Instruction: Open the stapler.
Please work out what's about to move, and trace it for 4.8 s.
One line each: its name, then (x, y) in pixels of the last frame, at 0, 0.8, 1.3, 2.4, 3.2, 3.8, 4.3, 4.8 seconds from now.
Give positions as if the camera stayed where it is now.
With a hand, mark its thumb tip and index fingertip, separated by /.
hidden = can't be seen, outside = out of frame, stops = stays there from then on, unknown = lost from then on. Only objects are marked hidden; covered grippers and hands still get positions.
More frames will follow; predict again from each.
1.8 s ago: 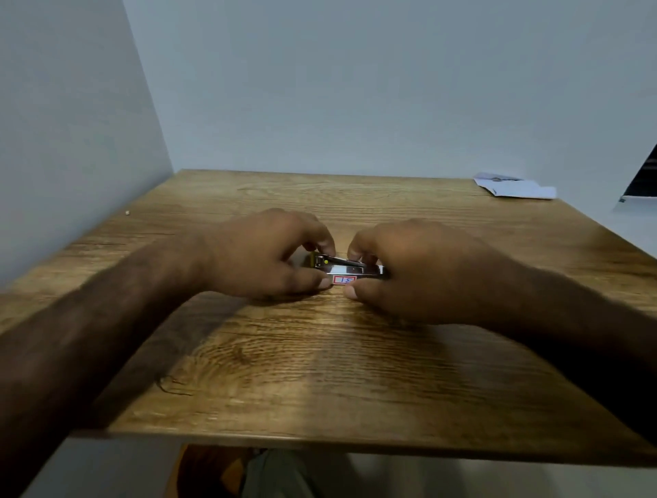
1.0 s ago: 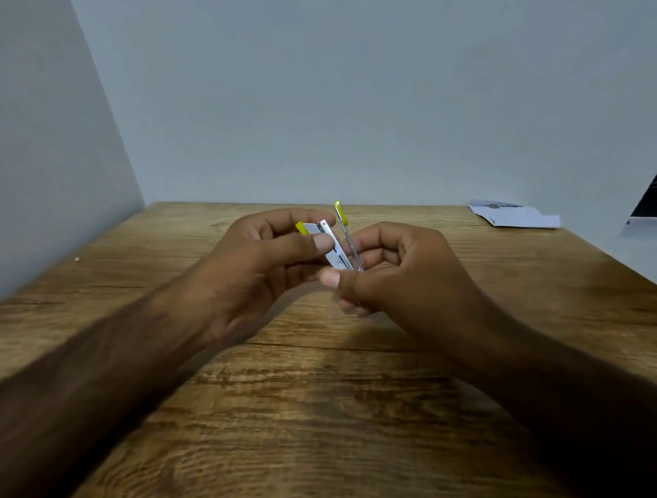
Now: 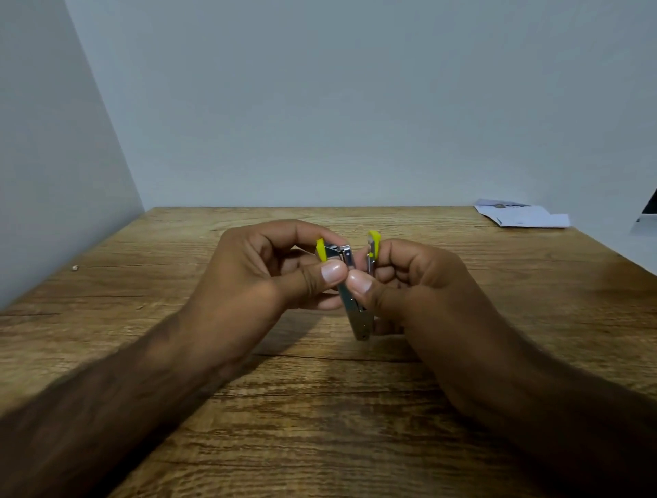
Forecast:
silver stapler with yellow tips: (354, 282) (360, 269) (357, 314) (339, 332) (336, 340) (321, 341) (323, 340) (325, 318)
flat silver strip of staples: hidden hidden hidden hidden hidden hidden (362, 257) (334, 266)
left hand: (342, 272)/(346, 251) (306, 255)/(313, 238) (293, 333)/(319, 312) (358, 339)/(386, 313) (335, 312)/(325, 309) (329, 325)/(353, 331) (346, 319)/(351, 332) (338, 295)/(341, 306)
right hand: (350, 279)/(343, 271) (384, 247)/(379, 227) (377, 301)/(376, 273) (374, 338)/(375, 317) (362, 338)/(367, 321) (363, 329)/(370, 309) (369, 295)/(362, 265) (376, 262)/(366, 224)

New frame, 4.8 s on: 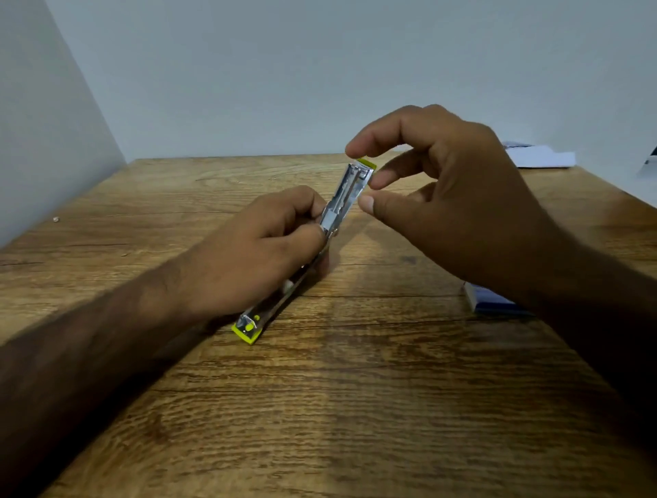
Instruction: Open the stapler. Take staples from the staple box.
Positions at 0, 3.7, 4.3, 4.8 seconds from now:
silver stapler with yellow tips: (311, 254) hidden (233, 313) (233, 313)
blue staple box: (499, 301) (499, 301) (480, 296) (465, 315)
flat silver strip of staples: (330, 219) outside stops

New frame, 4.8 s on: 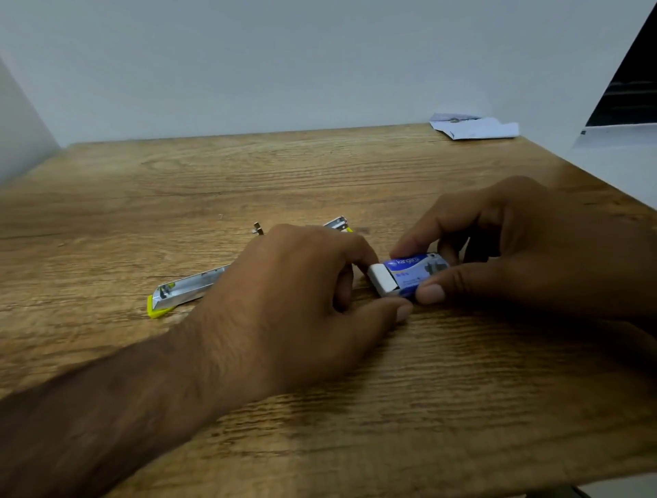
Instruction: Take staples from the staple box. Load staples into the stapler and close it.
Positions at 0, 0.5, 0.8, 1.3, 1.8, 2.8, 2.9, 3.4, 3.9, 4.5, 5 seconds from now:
blue staple box: (413, 275) (427, 269) (427, 269) (429, 279) (428, 279) (441, 266) (442, 267) (433, 271) (417, 276) (422, 283) (414, 287)
small strip of staples: hidden hidden (386, 285) hidden hidden hidden hidden hidden hidden hidden (307, 177)
left hand: (421, 303)/(389, 279) (402, 304)/(376, 273) (373, 316)/(364, 280) (382, 312)/(371, 280) (386, 310)/(375, 275) (388, 311)/(368, 278) (389, 310)/(372, 279) (391, 288)/(404, 273) (404, 296)/(386, 271) (423, 305)/(400, 257) (255, 148)/(240, 183)
right hand: (429, 302)/(387, 260) (441, 295)/(401, 254) (436, 294)/(398, 252) (386, 285)/(363, 281) (363, 292)/(352, 287) (429, 222)/(434, 217) (438, 236)/(438, 224) (441, 249)/(439, 247) (417, 263)/(404, 250) (458, 175)/(438, 163) (292, 157)/(296, 174)

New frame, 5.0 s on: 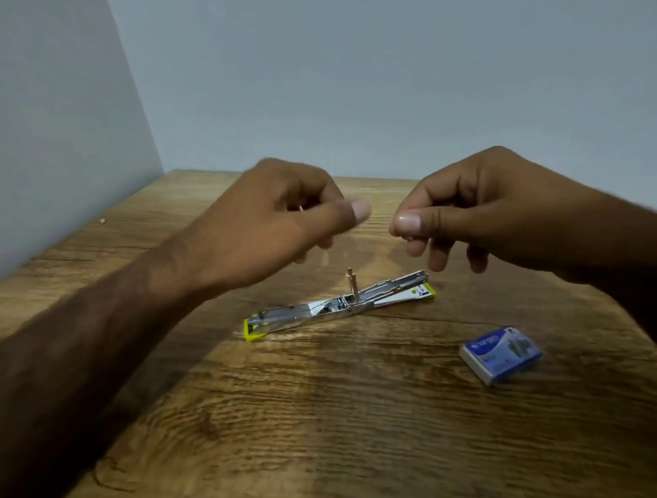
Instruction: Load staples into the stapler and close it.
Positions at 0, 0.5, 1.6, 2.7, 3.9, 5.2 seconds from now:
silver stapler with yellow tips: (341, 306) (353, 304) (373, 305) (374, 309) (376, 294) (369, 283)
small strip of staples: (407, 236) (404, 245) (392, 294) (385, 306) hidden hidden
left hand: (365, 206)/(342, 232) (381, 307)/(375, 271) (373, 306)/(382, 296) (380, 309)/(380, 296) (391, 283)/(387, 277) (367, 296)/(360, 283)
right hand: (402, 220)/(395, 231) (422, 255)/(399, 245) (394, 300)/(387, 294) (407, 335)/(364, 299) (427, 294)/(408, 276) (444, 268)/(441, 244)

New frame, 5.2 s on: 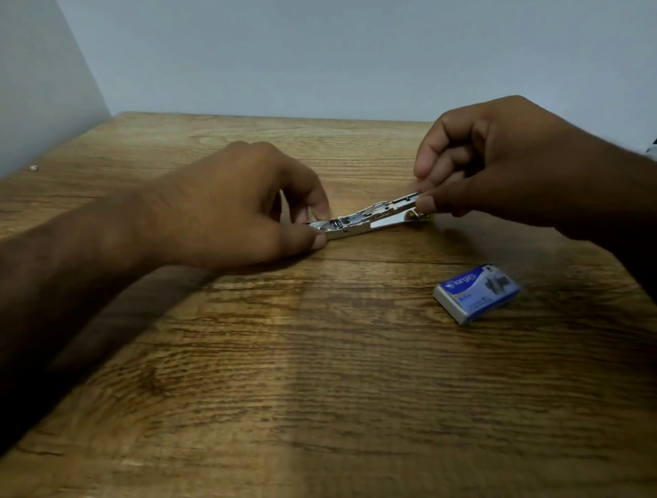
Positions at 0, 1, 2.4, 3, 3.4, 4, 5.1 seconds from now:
silver stapler with yellow tips: (339, 225) (370, 206) (345, 157) (362, 173) (365, 179) (376, 190) (303, 277)
left hand: (336, 238)/(330, 225) (365, 193)/(359, 174) (357, 140)/(348, 146) (369, 169)/(359, 172) (374, 177)/(363, 179) (389, 214)/(341, 141) (308, 271)/(332, 206)
right hand: (423, 207)/(419, 180) (397, 154)/(379, 144) (365, 177)/(346, 102) (354, 186)/(348, 161) (369, 190)/(350, 163) (379, 207)/(344, 159) (304, 311)/(297, 254)

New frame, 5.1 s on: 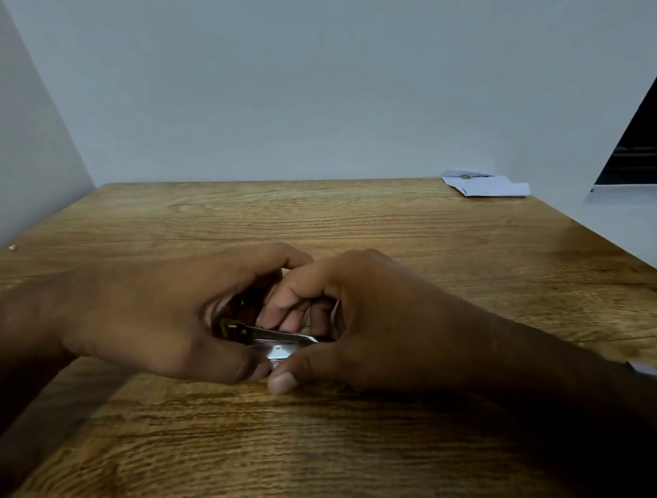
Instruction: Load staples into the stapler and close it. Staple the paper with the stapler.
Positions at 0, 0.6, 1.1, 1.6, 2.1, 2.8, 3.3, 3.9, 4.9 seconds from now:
silver stapler with yellow tips: (275, 346) (243, 352) (246, 357) (246, 357) (246, 357) (246, 357) (246, 357) (253, 360) (373, 241)
folded white paper: (485, 185) (485, 185) (485, 185) (485, 185) (491, 192) (373, 229) (333, 243) (313, 239) (307, 225)
right hand: (269, 390)/(264, 330) (284, 360)/(274, 332) (423, 199)/(402, 191) (516, 212)/(509, 177) (512, 208)/(497, 203) (405, 244)/(396, 234) (360, 249)/(343, 243) (247, 387)/(253, 369) (360, 231)/(321, 226)

